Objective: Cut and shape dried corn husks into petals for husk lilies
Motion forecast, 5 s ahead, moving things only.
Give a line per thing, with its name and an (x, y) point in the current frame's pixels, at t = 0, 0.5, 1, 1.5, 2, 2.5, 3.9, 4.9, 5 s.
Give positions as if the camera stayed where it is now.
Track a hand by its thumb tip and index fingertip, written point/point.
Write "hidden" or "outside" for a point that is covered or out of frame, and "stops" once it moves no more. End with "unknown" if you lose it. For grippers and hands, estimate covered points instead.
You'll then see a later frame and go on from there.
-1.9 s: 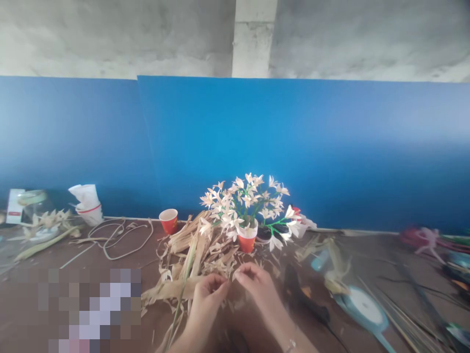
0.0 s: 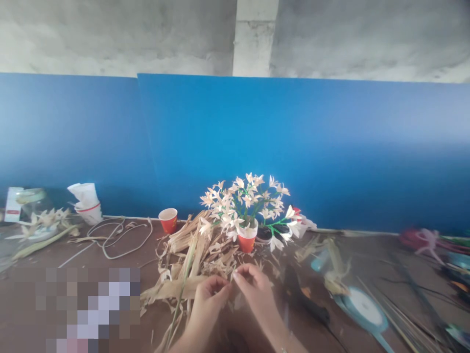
small corn husk lily: (233, 277) (229, 270) (229, 269) (227, 267) (227, 267) (227, 267) (225, 266) stops
black hot glue gun: (301, 293) (301, 293) (296, 290) (254, 299) (248, 301) (247, 301) (297, 294) (301, 299) (301, 299)
left hand: (233, 284)/(231, 293) (229, 281)/(229, 289) (229, 279)/(228, 287) (226, 276)/(225, 283) (226, 277)/(225, 284) (226, 277)/(225, 284) (227, 275)/(225, 284) (224, 273)/(223, 280) (225, 274)/(224, 280)
right hand: (235, 273)/(235, 278) (250, 270)/(248, 272) (317, 310)/(303, 292) (260, 307)/(255, 307) (248, 311)/(245, 307) (248, 309)/(243, 307) (313, 312)/(301, 293) (235, 288)/(231, 292) (232, 285)/(231, 286)

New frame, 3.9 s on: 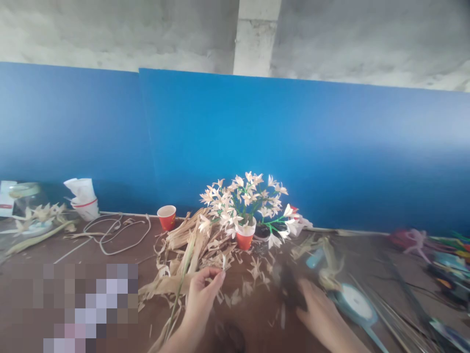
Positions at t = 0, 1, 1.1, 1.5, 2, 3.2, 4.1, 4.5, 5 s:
small corn husk lily: (224, 263) (222, 261) (222, 262) (226, 264) (223, 263) (225, 264) (228, 271) stops
left hand: (225, 271)/(223, 280) (223, 269)/(222, 276) (223, 270)/(222, 276) (224, 274)/(224, 279) (223, 270)/(223, 276) (225, 272)/(223, 279) (228, 280)/(226, 288) (228, 281)/(227, 290) (226, 277)/(227, 284)
right hand: (308, 307)/(296, 289) (233, 284)/(229, 288) (231, 281)/(229, 282) (227, 281)/(230, 275) (234, 286)/(227, 281) (234, 277)/(231, 281) (238, 276)/(235, 281) (239, 277)/(235, 281) (241, 277)/(239, 268)

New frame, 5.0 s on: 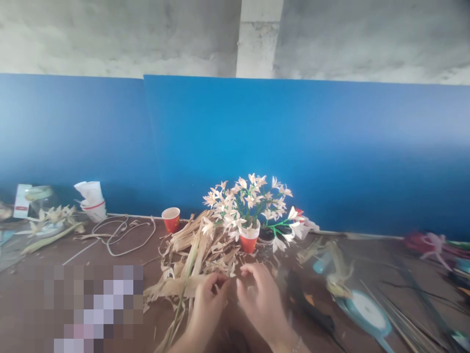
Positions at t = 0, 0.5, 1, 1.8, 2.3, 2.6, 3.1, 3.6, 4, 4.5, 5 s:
black hot glue gun: (304, 300) (299, 295) (298, 297) (248, 300) (246, 300) (245, 301) (248, 301) (296, 293) (299, 306) stops
right hand: (244, 280)/(242, 272) (316, 317)/(308, 291) (315, 314)/(307, 296) (252, 304)/(251, 302) (252, 304)/(250, 301) (251, 303)/(250, 298) (248, 299)/(252, 299) (308, 307)/(301, 292) (286, 301)/(273, 297) (254, 303)/(245, 301) (241, 274)/(236, 276)

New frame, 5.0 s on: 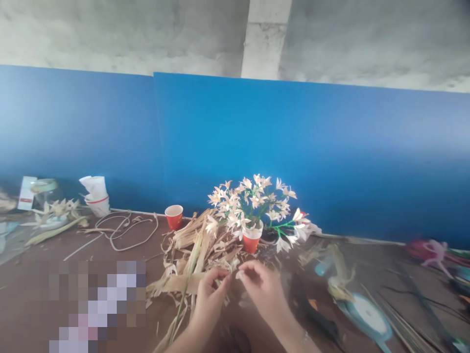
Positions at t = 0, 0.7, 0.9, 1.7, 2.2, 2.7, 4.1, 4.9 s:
black hot glue gun: (307, 305) (307, 305) (307, 305) (307, 305) (307, 305) (306, 299) (252, 304) (252, 303)
right hand: (243, 273)/(239, 275) (241, 272)/(238, 277) (241, 272)/(238, 276) (243, 273)/(239, 269) (318, 316)/(314, 290) (312, 313)/(307, 295) (252, 305)/(256, 302) (250, 304)/(257, 303)

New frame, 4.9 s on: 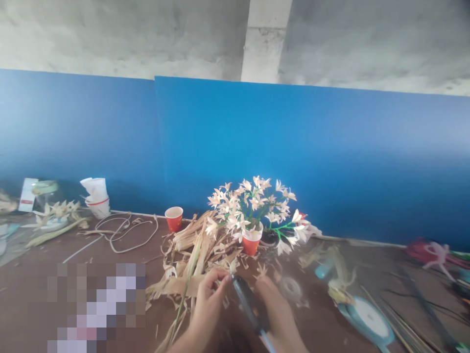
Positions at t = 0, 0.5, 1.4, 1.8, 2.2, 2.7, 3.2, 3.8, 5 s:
black hot glue gun: (251, 304) (257, 300) (310, 307) stops
corn husk petal: hidden hidden hidden hidden (239, 282) (235, 272) (235, 272) (235, 272) hidden
right hand: (250, 307)/(257, 306) (256, 299)/(256, 298) (301, 309)/(291, 299) (239, 301)/(235, 299) (245, 278)/(244, 283) (241, 275)/(239, 280) (241, 274)/(239, 280) (242, 272)/(239, 278) (250, 271)/(245, 268)

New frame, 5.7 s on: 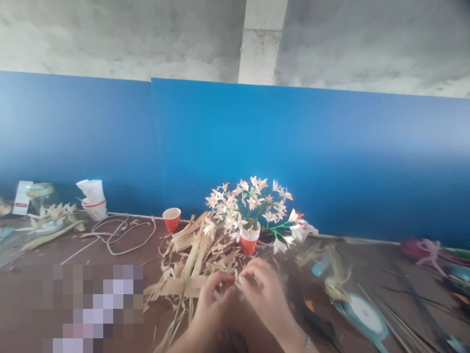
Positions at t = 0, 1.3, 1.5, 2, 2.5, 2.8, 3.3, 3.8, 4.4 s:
small corn husk lily: (237, 279) (233, 280) (232, 280) (229, 278) (227, 273) (227, 272) (228, 272) (232, 276) (234, 277)
left hand: (236, 288)/(235, 285) (236, 286)/(232, 290) (235, 285)/(232, 290) (230, 285)/(226, 288) (226, 281)/(225, 283) (223, 279)/(226, 281) (222, 279)/(226, 281) (228, 284)/(233, 287) (227, 282)/(230, 287)
right hand: (245, 276)/(243, 283) (237, 271)/(232, 275) (240, 273)/(237, 279) (240, 276)/(241, 284) (235, 273)/(236, 283) (234, 275)/(237, 286) (235, 271)/(237, 285) (236, 274)/(237, 278) (238, 271)/(239, 275)

